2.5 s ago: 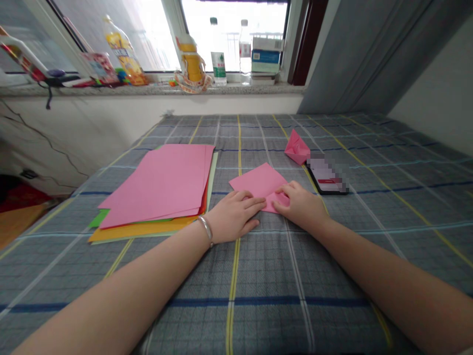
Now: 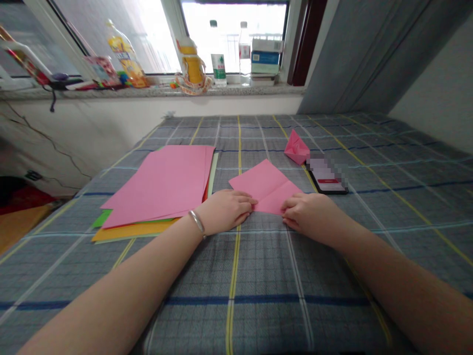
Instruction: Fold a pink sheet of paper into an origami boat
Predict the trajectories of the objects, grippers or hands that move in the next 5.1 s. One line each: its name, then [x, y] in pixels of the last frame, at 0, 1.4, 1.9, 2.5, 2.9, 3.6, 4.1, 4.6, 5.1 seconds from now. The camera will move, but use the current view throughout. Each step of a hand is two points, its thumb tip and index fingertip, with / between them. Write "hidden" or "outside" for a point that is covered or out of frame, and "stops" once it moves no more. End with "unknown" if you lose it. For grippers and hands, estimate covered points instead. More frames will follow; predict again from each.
pink paper sheet with fold creases: [267, 189] [267, 191] [266, 188] [264, 187] [263, 187] [259, 180] [260, 184] stops
left hand: [251, 213]/[258, 209] [253, 214]/[253, 209] [260, 211]/[262, 209] [266, 206]/[258, 209] [262, 202]/[257, 204] [252, 195]/[249, 199] [255, 198]/[255, 202] [266, 207]/[263, 208] [257, 200]/[255, 204]
right hand: [285, 219]/[288, 221] [301, 216]/[310, 217] [279, 212]/[277, 211] [277, 205]/[278, 209] [289, 201]/[288, 205] [306, 189]/[305, 185] [283, 199]/[284, 203] [273, 205]/[273, 210] [282, 204]/[280, 208]

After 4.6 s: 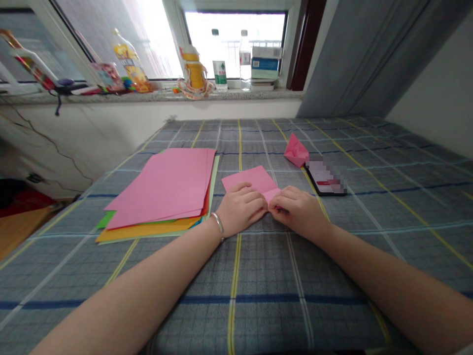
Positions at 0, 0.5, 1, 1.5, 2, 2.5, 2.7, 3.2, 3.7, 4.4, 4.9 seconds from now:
pink paper sheet with fold creases: [260, 187] [263, 188] [264, 188] [264, 187] [264, 188] [258, 189] [255, 188] [252, 186] [253, 165] [266, 185] [272, 200]
left hand: [267, 208]/[264, 209] [258, 202]/[256, 205] [255, 201]/[252, 206] [249, 200]/[248, 203] [251, 204]/[251, 204] [259, 207]/[263, 197] [253, 204]/[259, 195] [243, 200]/[252, 194] [248, 181]/[258, 182] [246, 184]/[244, 175] [243, 192]/[234, 169]
right hand: [273, 207]/[273, 211] [282, 205]/[280, 209] [289, 202]/[288, 206] [297, 199]/[296, 203] [297, 201]/[297, 205] [289, 205]/[288, 209] [294, 203]/[294, 206] [291, 200]/[288, 196] [282, 196]/[304, 159] [287, 190]/[285, 189] [290, 201]/[287, 195]

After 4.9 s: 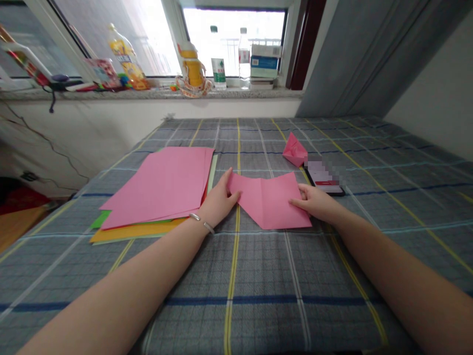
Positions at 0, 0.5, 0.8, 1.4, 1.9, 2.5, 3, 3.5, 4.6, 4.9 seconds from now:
left hand: [241, 192]/[232, 168] [237, 195]/[239, 175] [258, 212]/[266, 194] [266, 217]/[264, 193] [267, 207]/[262, 185] [264, 215]/[264, 191] [262, 233]/[265, 200] [256, 219]/[265, 202] [255, 217]/[260, 198] [260, 224]/[260, 197]
right hand: [289, 202]/[285, 195] [294, 201]/[286, 183] [302, 205]/[286, 193] [298, 210]/[285, 189] [293, 211]/[278, 211] [287, 218]/[274, 219] [291, 218]/[280, 219] [288, 223]/[281, 224] [273, 201]/[274, 203] [272, 201]/[277, 204]

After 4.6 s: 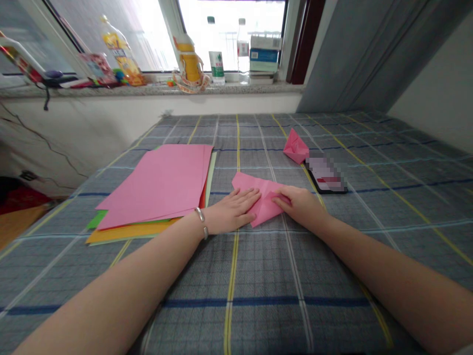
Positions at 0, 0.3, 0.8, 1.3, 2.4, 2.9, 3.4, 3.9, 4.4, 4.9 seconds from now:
left hand: [255, 216]/[260, 196] [260, 223]/[260, 195] [258, 221]/[260, 195] [257, 225]/[260, 194] [255, 229]/[260, 196] [258, 211]/[258, 191] [259, 223]/[259, 193] [258, 224]/[262, 197] [263, 218]/[266, 202] [265, 215]/[269, 198]
right hand: [274, 199]/[275, 201] [273, 199]/[278, 202] [273, 197]/[280, 202] [276, 195]/[282, 202] [285, 206]/[292, 214] [278, 198]/[285, 206] [277, 198]/[286, 204] [277, 199]/[286, 204] [277, 198]/[286, 204] [277, 199]/[284, 200]

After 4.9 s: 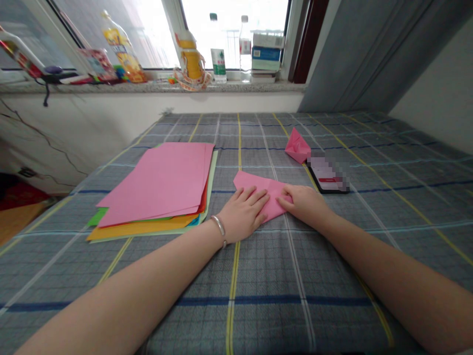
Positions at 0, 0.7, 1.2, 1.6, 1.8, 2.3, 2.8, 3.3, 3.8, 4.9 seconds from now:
left hand: [267, 214]/[270, 197] [269, 218]/[269, 197] [268, 223]/[269, 196] [264, 224]/[268, 192] [261, 225]/[264, 191] unknown
right hand: [279, 198]/[286, 200] [269, 216]/[275, 216] [272, 214]/[280, 210] [281, 213]/[290, 208] [289, 210]/[298, 204] [299, 208]/[308, 204] [306, 205]/[310, 204] [285, 214]/[278, 210] [274, 211]/[274, 214] [290, 197]/[287, 200]

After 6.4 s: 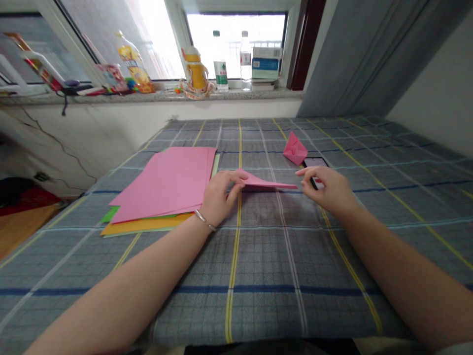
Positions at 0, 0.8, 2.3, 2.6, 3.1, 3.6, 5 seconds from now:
pink paper sheet with fold creases: [259, 183] [266, 193] [266, 192] [266, 192] [264, 191] [262, 185] [268, 205]
left hand: [244, 184]/[242, 187] [262, 204]/[261, 205] [243, 193]/[249, 184] [255, 202]/[264, 192] [254, 201]/[263, 189] [250, 198]/[255, 194] [244, 196]/[257, 191]
right hand: [300, 186]/[299, 184] [271, 208]/[272, 209] [275, 214]/[278, 214] [274, 207]/[270, 205] [292, 193]/[285, 189] [293, 194]/[294, 198] [284, 190]/[275, 175]

